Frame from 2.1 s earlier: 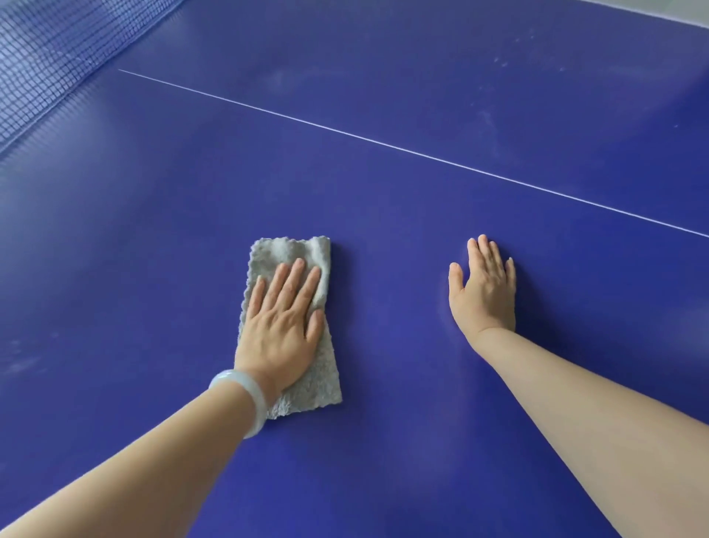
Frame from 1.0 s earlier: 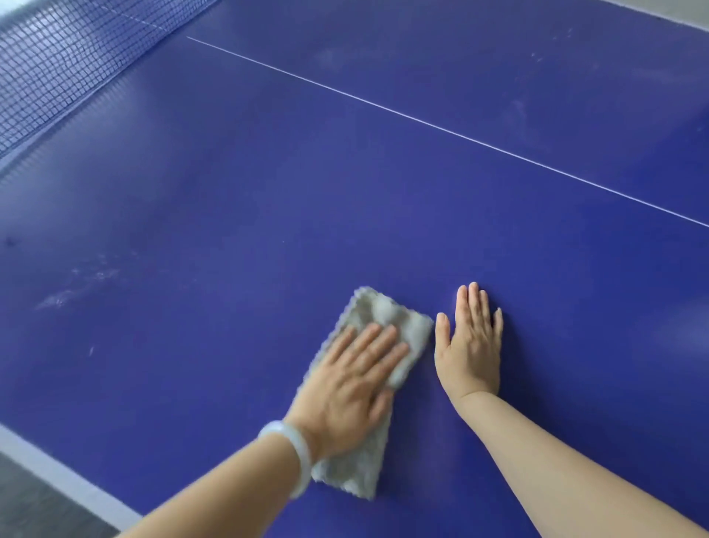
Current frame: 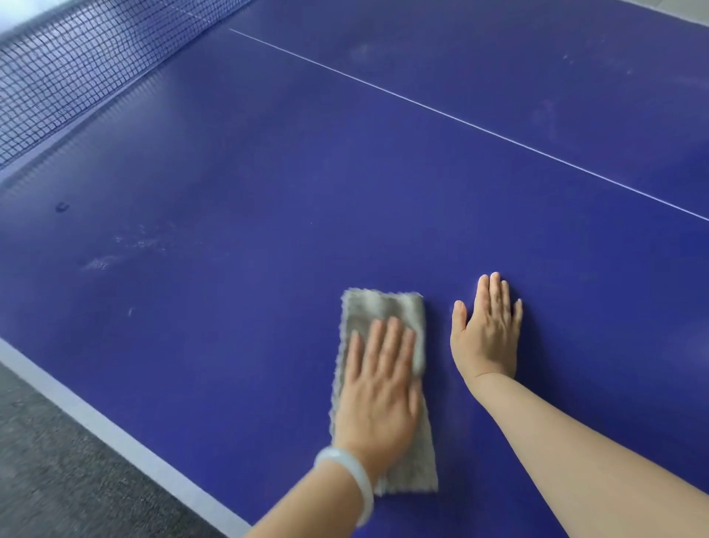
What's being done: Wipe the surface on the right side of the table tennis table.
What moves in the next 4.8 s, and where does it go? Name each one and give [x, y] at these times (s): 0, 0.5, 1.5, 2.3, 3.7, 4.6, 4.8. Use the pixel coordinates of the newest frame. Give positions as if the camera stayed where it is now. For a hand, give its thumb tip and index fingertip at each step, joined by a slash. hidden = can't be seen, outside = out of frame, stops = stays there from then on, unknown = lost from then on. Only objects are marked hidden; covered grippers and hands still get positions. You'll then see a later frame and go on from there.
gray cleaning cloth: [383, 392] [265, 350] [247, 460] [181, 370] [175, 403] [139, 292] [139, 293]
left hand: [412, 378]/[407, 329] [289, 332]/[278, 291] [274, 465]/[302, 418] [208, 359]/[219, 315] [205, 401]/[221, 353] [166, 284]/[175, 246] [166, 283]/[174, 246]
right hand: [461, 304]/[490, 279] [460, 309]/[488, 280] [366, 378]/[401, 347] [369, 378]/[399, 345] [283, 314]/[313, 287] [272, 310]/[312, 289] [277, 314]/[313, 298]

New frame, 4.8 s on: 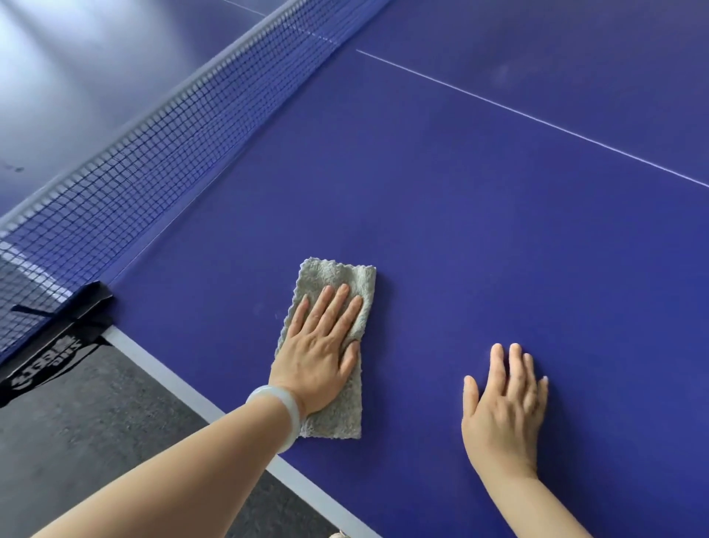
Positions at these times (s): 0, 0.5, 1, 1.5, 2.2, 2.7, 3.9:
gray cleaning cloth: [327, 349] [329, 356] [262, 322] [231, 309] [246, 322] [308, 389] [168, 346]
left hand: [352, 340]/[355, 298] [354, 346]/[355, 302] [284, 302]/[269, 264] [250, 293]/[246, 257] [264, 299]/[243, 267] [307, 358]/[311, 323] [90, 286]/[109, 270]
right hand: [476, 379]/[505, 360] [412, 298]/[439, 270] [394, 302]/[421, 275] [370, 320]/[375, 283] [372, 320]/[376, 286] [339, 319]/[334, 286] [126, 347]/[112, 313]

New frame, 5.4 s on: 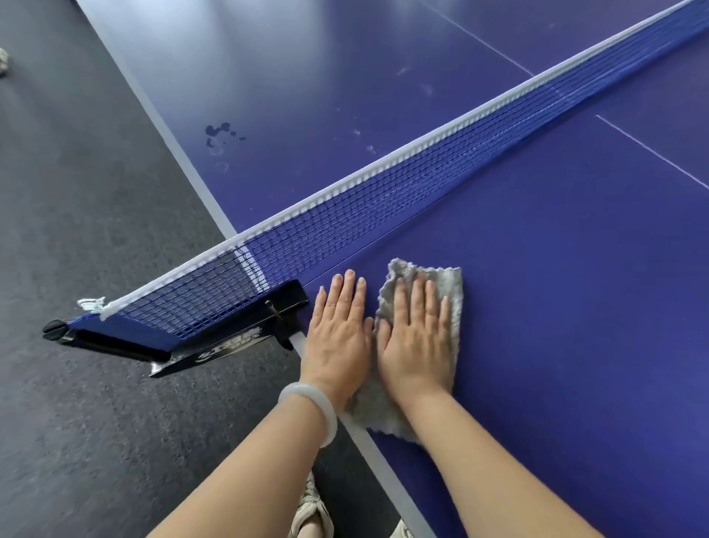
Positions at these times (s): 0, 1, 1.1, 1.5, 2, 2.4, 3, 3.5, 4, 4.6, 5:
gray cleaning cloth: [412, 349] [494, 431] [523, 450] [549, 446] [590, 430] outside [599, 353] [594, 350] [618, 287] [607, 261] [549, 233]
left hand: [366, 312]/[356, 273] [485, 314]/[488, 276] [501, 318]/[503, 280] [501, 326]/[499, 287] [502, 325]/[501, 288] [503, 321]/[502, 291] [501, 261]/[497, 228] [494, 257]/[496, 227] [493, 258]/[496, 225] [486, 271]/[488, 252] [508, 207]/[495, 186]
right hand: [388, 315]/[411, 278] [467, 389]/[490, 348] [491, 412]/[496, 365] [524, 406]/[551, 364] [572, 387]/[601, 357] outside [594, 313]/[594, 287] [578, 313]/[600, 292] [606, 248]/[625, 228] [595, 229]/[601, 211] [528, 220]/[511, 191]

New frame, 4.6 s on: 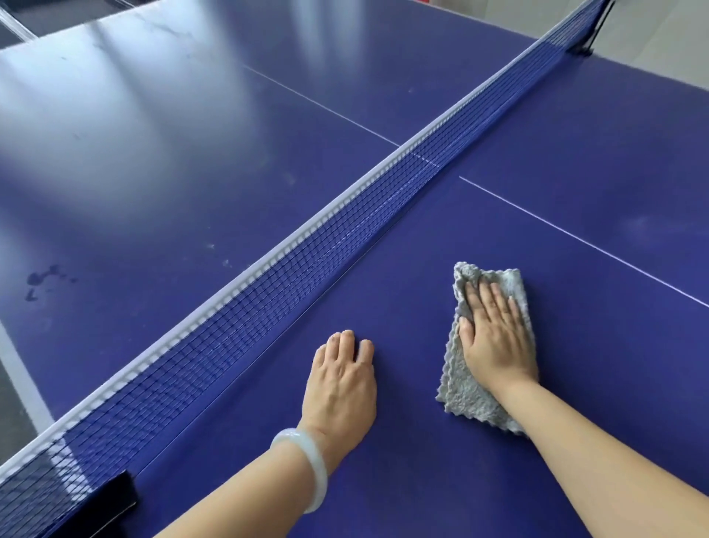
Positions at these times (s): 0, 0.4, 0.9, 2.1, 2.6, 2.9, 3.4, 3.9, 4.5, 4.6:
gray cleaning cloth: [487, 347] [423, 327] [442, 268] [459, 328] [482, 412] [650, 464] [606, 479] outside outside outside
left hand: [364, 387]/[364, 362] [371, 310]/[361, 281] [369, 315]/[357, 290] [371, 308]/[361, 272] [373, 309]/[362, 276] [374, 313]/[363, 281] [522, 435]/[514, 379] [512, 428]/[515, 380] [503, 423]/[511, 381] [506, 424]/[514, 382]
right hand: [465, 318]/[474, 286] [399, 316]/[380, 283] [418, 251]/[414, 223] [437, 299]/[458, 271] [453, 379]/[479, 345] [631, 417]/[661, 391] [582, 435]/[607, 397] [609, 497]/[641, 463] outside/[591, 516] outside

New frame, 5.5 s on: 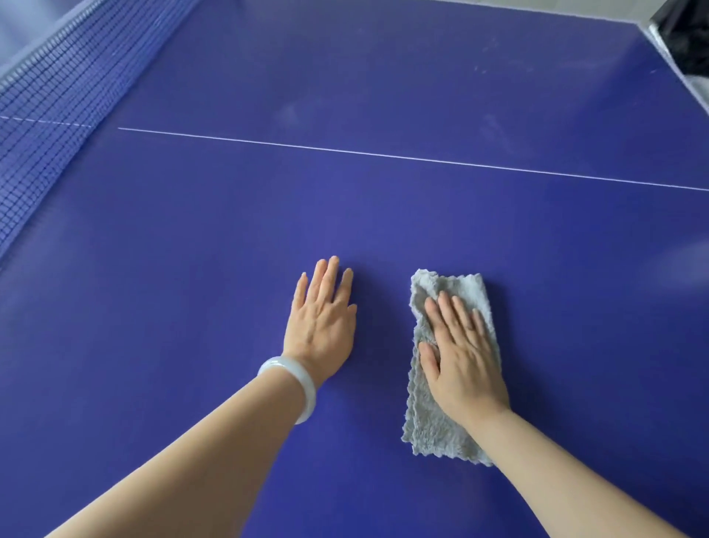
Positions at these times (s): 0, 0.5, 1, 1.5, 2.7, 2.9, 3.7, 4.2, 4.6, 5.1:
gray cleaning cloth: [451, 366] [452, 294] [417, 251] [381, 223] [496, 370] [541, 351] [597, 351] [616, 395] [691, 443] [589, 464]
left hand: [349, 301]/[343, 264] [347, 300]/[343, 267] [350, 299]/[344, 270] [350, 298]/[345, 267] [352, 301]/[343, 271] [346, 306]/[341, 277] [457, 375]/[446, 333] [463, 374]/[449, 332] [467, 375]/[450, 330] [515, 441]/[497, 389]
right hand: [427, 339]/[434, 300] [428, 268]/[444, 238] [396, 230]/[398, 203] [358, 207]/[362, 181] [473, 347]/[477, 309] [521, 316]/[542, 289] [582, 321]/[601, 301] [598, 364]/[623, 342] [683, 406]/[705, 389] [558, 429]/[577, 384]

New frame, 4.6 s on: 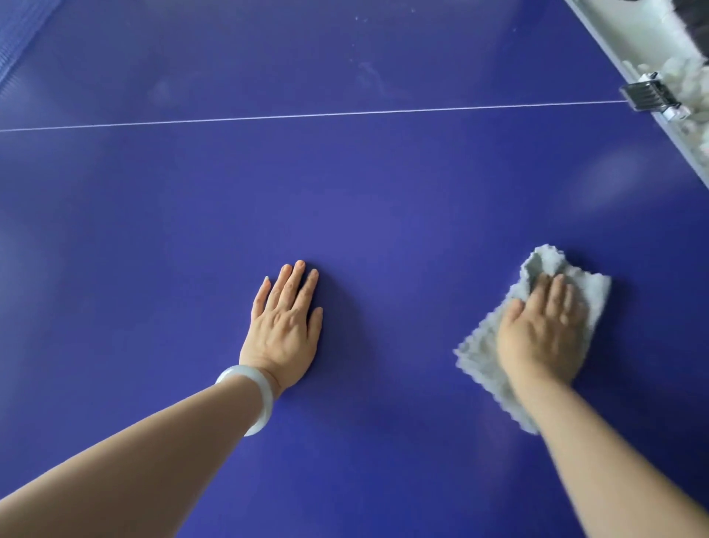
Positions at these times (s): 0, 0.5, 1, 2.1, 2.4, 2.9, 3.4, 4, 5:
gray cleaning cloth: [535, 335] [440, 368] [564, 443] [618, 424] [605, 438] [560, 322] [554, 283] [529, 282] [585, 183]
left hand: [316, 307]/[310, 271] [361, 357]/[353, 316] [366, 375]/[363, 327] [373, 376]/[357, 343] [478, 299]/[467, 258] [464, 287]/[459, 254] [469, 286]/[460, 253] [464, 291]/[454, 259] [497, 208]/[477, 184]
right hand: [520, 303]/[550, 286] [411, 342]/[429, 300] [556, 404]/[590, 384] [594, 384]/[617, 353] [569, 408]/[570, 360] [536, 296]/[551, 264] [534, 254]/[553, 228] [505, 271]/[494, 238] [567, 159]/[573, 138]

